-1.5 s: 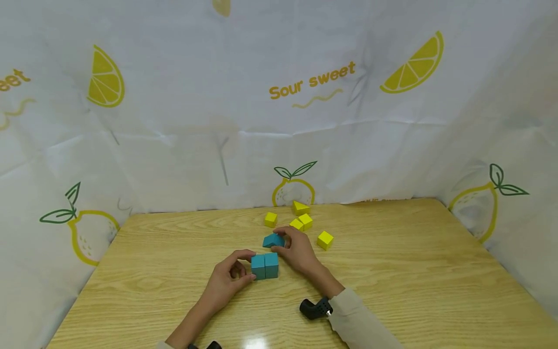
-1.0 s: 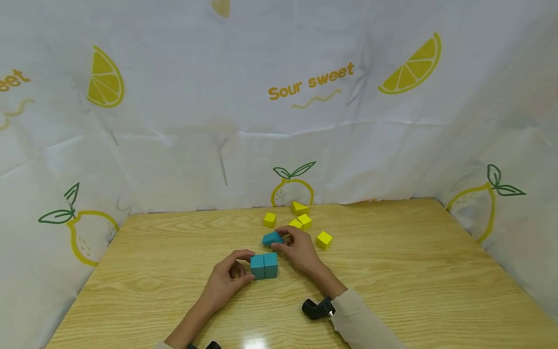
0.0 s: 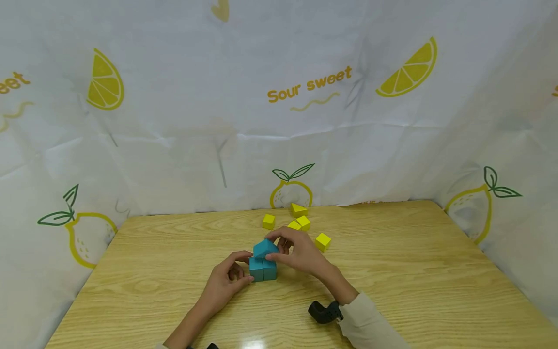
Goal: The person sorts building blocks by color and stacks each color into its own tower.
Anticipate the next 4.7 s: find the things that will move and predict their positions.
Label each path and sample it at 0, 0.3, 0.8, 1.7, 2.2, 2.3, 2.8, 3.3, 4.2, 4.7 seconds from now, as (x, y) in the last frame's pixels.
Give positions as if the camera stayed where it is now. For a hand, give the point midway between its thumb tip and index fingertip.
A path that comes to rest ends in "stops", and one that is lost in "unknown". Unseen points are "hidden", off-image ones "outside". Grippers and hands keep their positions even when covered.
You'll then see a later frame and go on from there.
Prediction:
teal triangular block: (265, 249) (263, 255) (262, 258) (262, 259) (262, 259) (262, 259) (262, 259) (263, 258) (261, 258) (252, 255)
stack of teal cubes: (263, 270) (263, 270) (263, 270) (263, 270) (263, 270) (263, 270) (263, 270) (263, 270) (261, 272) (252, 269)
left hand: (259, 268) (258, 268) (258, 268) (258, 267) (258, 267) (258, 267) (258, 267) (258, 267) (256, 266) (247, 262)
right hand: (273, 251) (270, 257) (268, 261) (267, 262) (269, 263) (268, 264) (269, 263) (270, 265) (273, 272) (264, 269)

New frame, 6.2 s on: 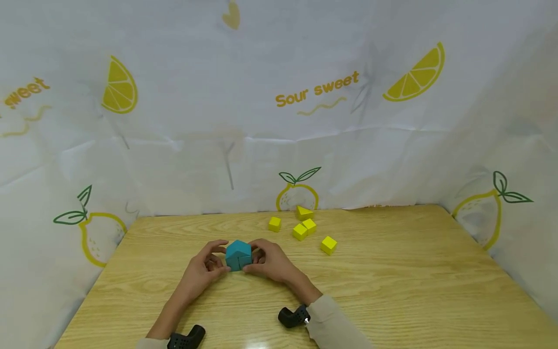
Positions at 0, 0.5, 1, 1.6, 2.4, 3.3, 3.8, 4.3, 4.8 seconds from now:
yellow cube: (329, 245) (329, 245) (329, 245) (329, 245) (318, 253) (303, 263) (292, 270) stops
left hand: (233, 257) (221, 261) (276, 293) (305, 286) (305, 284) (298, 274) (293, 271) stops
right hand: (250, 260) (280, 263) (333, 261) (343, 242) (327, 249) (313, 264) (301, 270) (301, 271) (312, 240)

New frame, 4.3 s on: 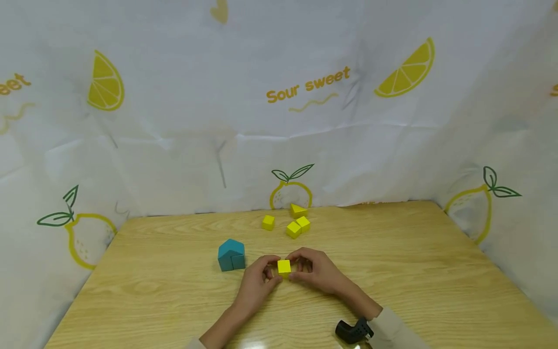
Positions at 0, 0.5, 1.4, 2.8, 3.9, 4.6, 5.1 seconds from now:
yellow cube: (294, 230) (294, 230) (293, 231) (295, 241) (298, 269) stops
right hand: (295, 269) (305, 238) (301, 231) (305, 241) (306, 269) stops

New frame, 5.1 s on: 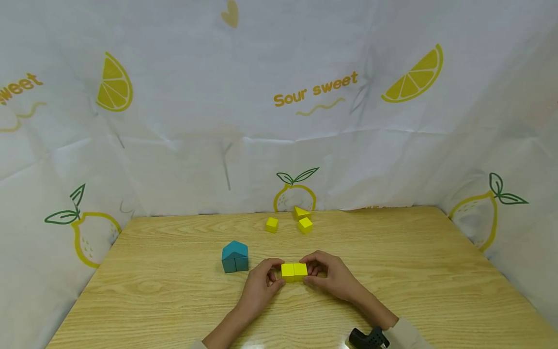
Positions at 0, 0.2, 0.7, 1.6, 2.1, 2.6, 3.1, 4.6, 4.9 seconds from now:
yellow cube: (305, 225) (305, 225) (305, 225) (305, 225) (305, 225) (306, 225) (306, 224) (309, 232) (307, 242)
right hand: (309, 273) (309, 273) (309, 273) (321, 244) (320, 231) (314, 228) (313, 227) (319, 231) (317, 241)

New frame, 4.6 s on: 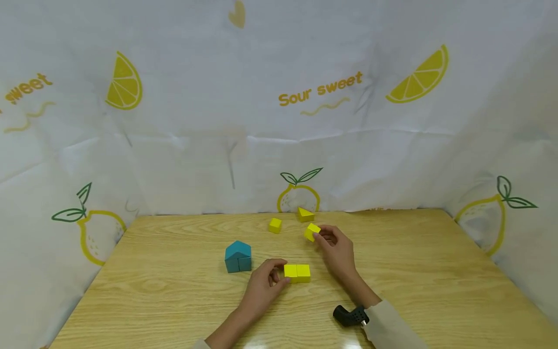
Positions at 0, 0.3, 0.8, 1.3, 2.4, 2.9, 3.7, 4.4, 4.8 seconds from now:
yellow cube: (312, 233) (310, 243) (300, 255) (295, 265) (291, 266) stops
right hand: (322, 232) (320, 242) (311, 255) (304, 264) (301, 267) (302, 266) (302, 266) (302, 266) (305, 262)

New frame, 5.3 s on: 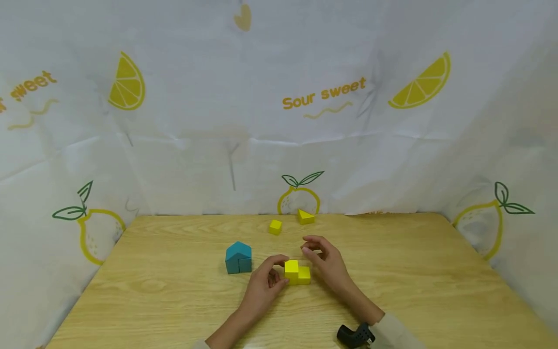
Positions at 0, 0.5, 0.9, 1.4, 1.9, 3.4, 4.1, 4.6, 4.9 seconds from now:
yellow cube: (276, 227) (276, 227) (276, 227) (273, 227) (275, 233) (303, 244) (307, 263) (306, 267) (305, 269)
right hand: (311, 245) (301, 234) (290, 234) (284, 232) (282, 233) (309, 246) (314, 263) (312, 268) (312, 269)

